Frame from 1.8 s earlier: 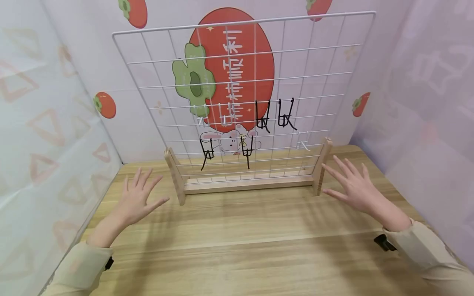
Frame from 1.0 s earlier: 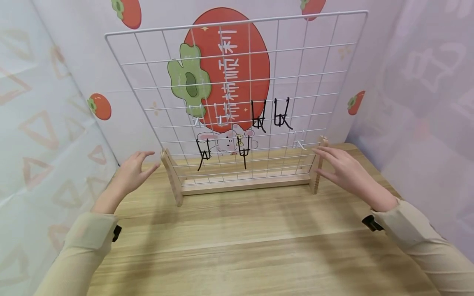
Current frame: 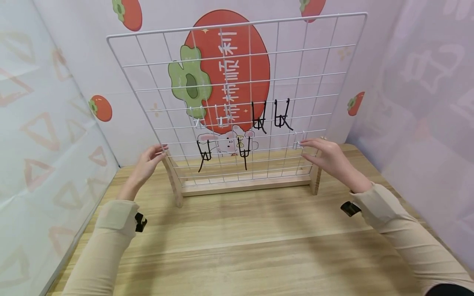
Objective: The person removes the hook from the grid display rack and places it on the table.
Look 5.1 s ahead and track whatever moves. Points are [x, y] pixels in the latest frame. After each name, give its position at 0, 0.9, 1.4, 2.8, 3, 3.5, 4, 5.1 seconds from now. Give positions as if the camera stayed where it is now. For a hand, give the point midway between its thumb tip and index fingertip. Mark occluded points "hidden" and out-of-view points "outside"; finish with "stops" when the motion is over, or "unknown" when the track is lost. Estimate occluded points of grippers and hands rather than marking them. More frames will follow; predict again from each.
white metal hook: [299, 144] [299, 144] [301, 144] [306, 153] [306, 159] [306, 173] [306, 186] [307, 194]
right hand: [303, 151] [303, 151] [305, 145] [316, 160] [316, 165] [314, 178] [312, 189] [310, 196]

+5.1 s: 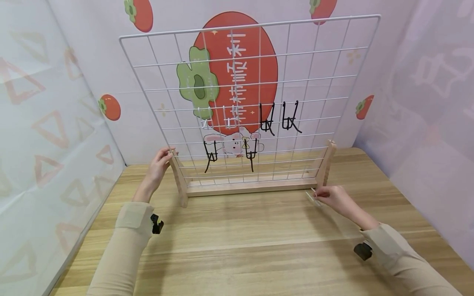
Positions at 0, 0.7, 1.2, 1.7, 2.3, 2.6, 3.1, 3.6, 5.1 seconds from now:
right hand: [316, 199] [315, 201] [312, 203] [311, 205] [311, 205] [310, 201] [309, 189] [309, 173] [301, 130]

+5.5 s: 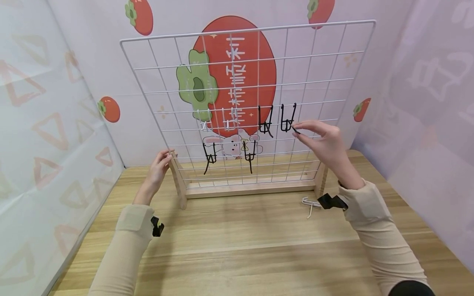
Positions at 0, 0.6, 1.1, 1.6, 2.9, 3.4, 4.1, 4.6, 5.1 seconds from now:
black metal hook: [287, 123] [289, 122] [291, 117] [294, 115] [297, 143] [292, 158] [287, 173] [286, 185] [289, 192]
right hand: [296, 132] [299, 122] [303, 116] [306, 116] [308, 145] [300, 158] [292, 172] [290, 186] [290, 193]

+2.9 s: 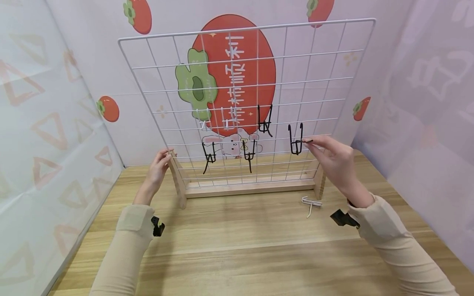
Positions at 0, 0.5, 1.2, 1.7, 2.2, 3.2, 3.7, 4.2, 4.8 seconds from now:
black metal hook: [296, 142] [291, 157] [286, 172] [286, 184] [288, 191] [293, 201] [295, 203] [294, 203] [290, 201]
right hand: [308, 144] [299, 157] [292, 172] [289, 185] [290, 192] [293, 197] [292, 200] [291, 202] [286, 205]

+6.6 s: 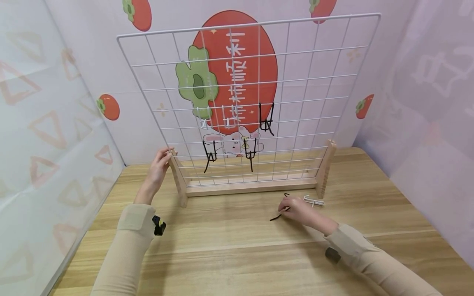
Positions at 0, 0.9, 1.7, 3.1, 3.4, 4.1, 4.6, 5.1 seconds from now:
right hand: [281, 213] [282, 187] [285, 153] [272, 135] [271, 135] [275, 125] [276, 118] [277, 115]

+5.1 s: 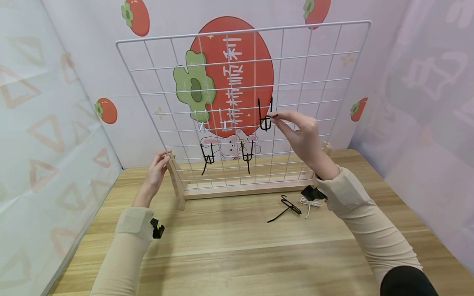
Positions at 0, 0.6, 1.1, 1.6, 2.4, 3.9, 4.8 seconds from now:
black metal hook: [266, 118] [266, 124] [269, 136] [271, 150] [268, 171] [269, 196] [271, 200]
right hand: [272, 117] [274, 125] [277, 137] [279, 151] [273, 173] [269, 196] [268, 201]

